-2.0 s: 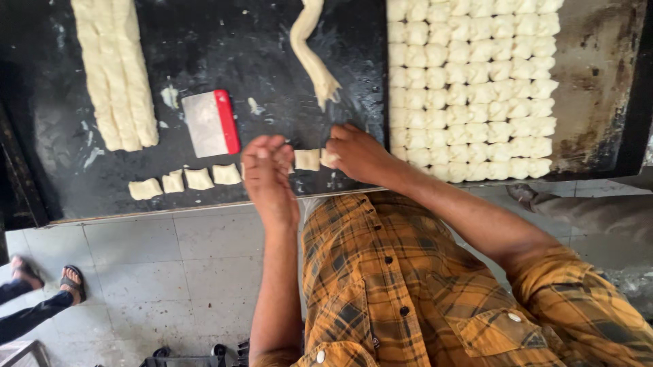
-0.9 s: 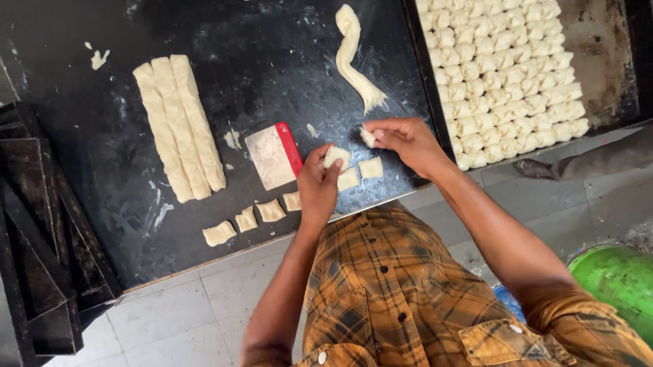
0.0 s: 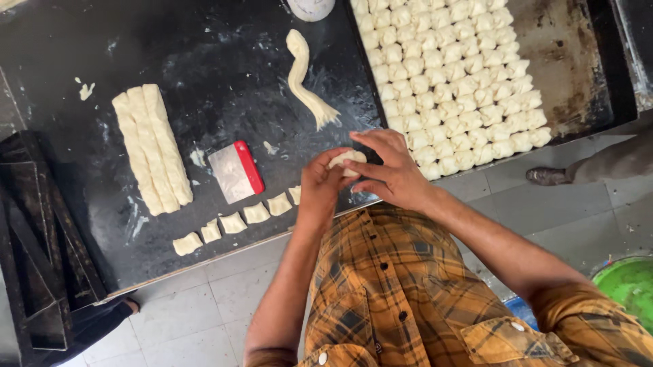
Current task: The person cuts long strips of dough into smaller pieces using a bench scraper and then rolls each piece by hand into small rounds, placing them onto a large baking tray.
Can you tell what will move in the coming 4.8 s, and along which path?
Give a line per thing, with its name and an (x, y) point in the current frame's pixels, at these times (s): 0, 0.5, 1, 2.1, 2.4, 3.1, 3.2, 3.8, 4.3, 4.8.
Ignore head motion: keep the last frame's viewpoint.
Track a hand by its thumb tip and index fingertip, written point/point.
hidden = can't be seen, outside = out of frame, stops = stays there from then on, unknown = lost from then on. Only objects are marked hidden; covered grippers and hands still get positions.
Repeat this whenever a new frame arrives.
small dough piece: (348, 161) (352, 159) (372, 142) outside hidden hidden hidden hidden hidden hidden
small dough piece: (362, 169) (362, 169) (362, 169) (362, 169) (362, 169) (324, 175) (322, 172) (322, 146) (354, 147) (366, 144)
left hand: (344, 162)/(353, 148) (356, 167)/(358, 148) (363, 150)/(373, 129) (409, 126)/(400, 113) (338, 148)/(331, 136) (324, 174)/(326, 165) (324, 172)/(324, 163) (324, 148)/(321, 135) (356, 152)/(347, 124) (355, 150)/(366, 136)
right hand: (357, 181)/(348, 166) (366, 152)/(353, 148) (372, 166)/(370, 142) outside unknown

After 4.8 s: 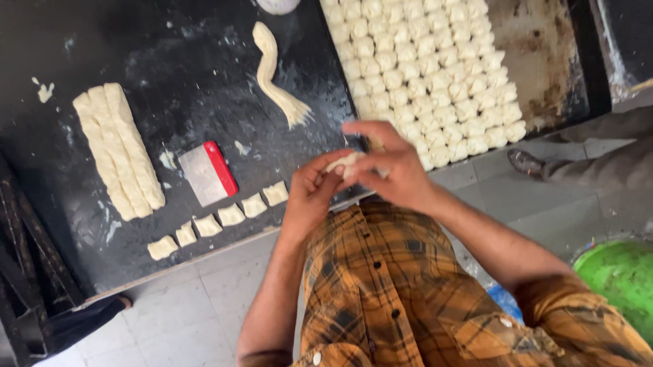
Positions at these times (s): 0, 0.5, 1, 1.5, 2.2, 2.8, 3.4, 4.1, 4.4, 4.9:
long dough rope: (265, 80) (265, 80) (265, 80) (265, 80) (265, 80) (265, 80) (323, 40) (284, 54) stops
small dough piece: (347, 163) (335, 169) (339, 162) (429, 51) hidden hidden hidden hidden hidden hidden
small dough piece: (276, 194) (276, 194) (276, 194) (276, 194) (300, 182) (320, 171) (308, 148) (323, 139) (327, 149) (330, 143)
left hand: (336, 168)/(347, 152) (336, 173)/(330, 155) (331, 170)/(341, 146) (361, 129)/(357, 106) (300, 150)/(299, 138) (310, 170)/(305, 160) (303, 145)/(298, 133) (319, 139)/(313, 118) (322, 141)/(321, 121) (324, 148)/(328, 129)
right hand: (350, 177)/(346, 154) (341, 163)/(337, 156) (334, 166)/(328, 141) (438, 57)/(438, 44) outside (322, 171)/(316, 158) (345, 85)/(342, 80) (329, 130)/(320, 124) (322, 142)/(315, 132) (337, 131)/(322, 117)

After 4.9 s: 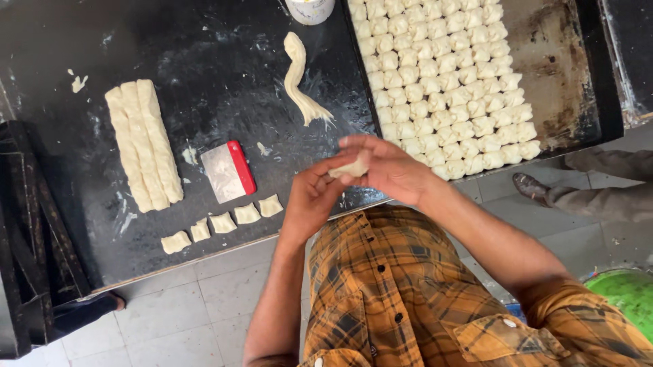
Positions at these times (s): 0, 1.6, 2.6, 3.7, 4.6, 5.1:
small dough piece: (350, 168) outside hidden hidden hidden hidden
small dough piece: (270, 206) (270, 206) (305, 202) (330, 152) (345, 163) (351, 165)
left hand: (348, 177)/(356, 159) (425, 139)/(423, 132) (287, 209)/(287, 199) (325, 154)/(326, 144) (330, 164)/(342, 149) (350, 165)/(351, 146)
right hand: (365, 163)/(350, 146) outside (303, 203)/(298, 194) (343, 149)/(335, 141) (344, 165)/(342, 140) (359, 156)/(354, 148)

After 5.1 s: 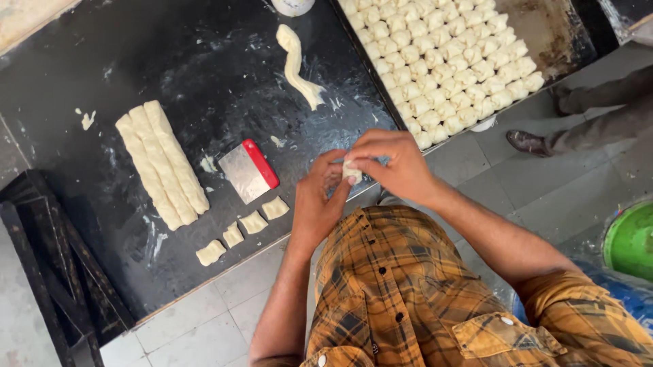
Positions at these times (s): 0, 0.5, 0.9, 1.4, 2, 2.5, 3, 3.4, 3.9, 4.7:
long dough rope: (292, 69) (292, 69) (292, 69) (292, 69) (292, 69) (292, 69) (319, 62) (306, 79) stops
small dough piece: (352, 171) (434, 147) (579, 128) (605, 113) hidden hidden hidden hidden hidden hidden
small dough piece: (274, 208) (274, 208) (274, 208) (274, 208) (274, 208) (302, 216) (308, 187) (306, 162) (326, 161) (325, 164)
left hand: (350, 179)/(346, 158) (400, 159)/(411, 138) (520, 134)/(511, 113) (455, 143)/(453, 134) (208, 243)/(206, 233) (285, 217)/(286, 206) (296, 183)/(296, 171) (306, 167)/(292, 149) (321, 167)/(311, 140) (324, 175)/(320, 154)
right hand: (357, 168)/(350, 161) (416, 150)/(410, 117) (537, 144)/(531, 125) (589, 123)/(588, 101) (296, 221)/(290, 200) (300, 229)/(297, 216) (337, 102)/(335, 99) (338, 130)/(330, 124) (334, 153)/(323, 146) (333, 164)/(318, 149)

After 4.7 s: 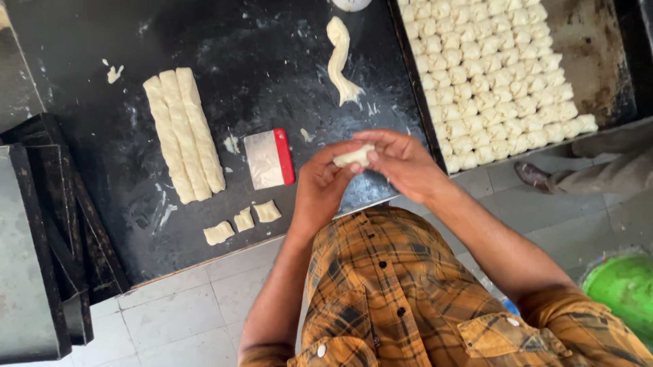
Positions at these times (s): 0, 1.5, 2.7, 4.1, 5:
small dough piece: (354, 157) (593, 130) hidden hidden hidden
small dough piece: (266, 211) (266, 211) (313, 222) (363, 189) (356, 194)
left hand: (358, 165)/(358, 143) (482, 163)/(473, 150) (299, 233)/(298, 220) (366, 202)/(354, 172) (357, 209)/(349, 190)
right hand: (367, 156)/(354, 139) (617, 129)/(615, 115) (321, 230)/(316, 219) (376, 195)/(368, 184) (360, 196)/(354, 190)

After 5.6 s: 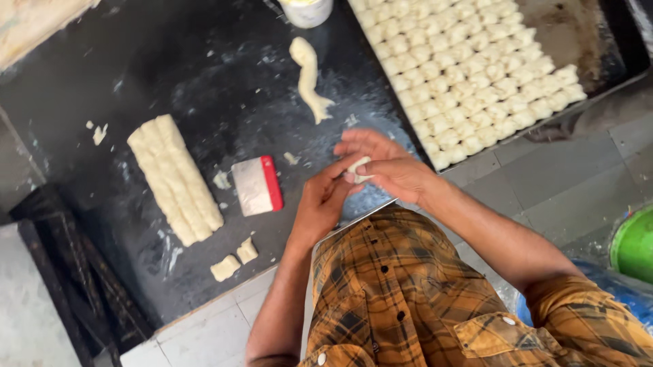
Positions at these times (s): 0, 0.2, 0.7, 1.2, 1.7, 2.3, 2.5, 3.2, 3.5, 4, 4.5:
long dough rope: (307, 82) (307, 82) (307, 82) (307, 82) (307, 82) (307, 82) (330, 85) (291, 126) stops
small dough piece: (359, 170) (413, 143) (564, 57) hidden hidden hidden hidden hidden hidden hidden hidden
small dough piece: (247, 251) (247, 251) (247, 251) (247, 251) (278, 251) (311, 219) (316, 209) (329, 184) (333, 194) stops
left hand: (352, 176)/(359, 155) (404, 146)/(408, 125) (452, 141)/(444, 125) (308, 190)/(308, 178) (221, 308)/(218, 300) (306, 228)/(304, 216) (316, 218)/(310, 207) (326, 196)/(313, 172) (330, 199)/(314, 173) (327, 209)/(330, 189) (333, 198)/(331, 177)
right hand: (358, 169)/(345, 135) (424, 150)/(409, 127) (569, 52)/(566, 42) (413, 106)/(408, 101) (277, 265)/(272, 255) (338, 119)/(334, 114) (339, 132)/(337, 130) (337, 203)/(330, 191) (330, 204)/(321, 196) (337, 195)/(318, 176) (337, 199)/(329, 190)

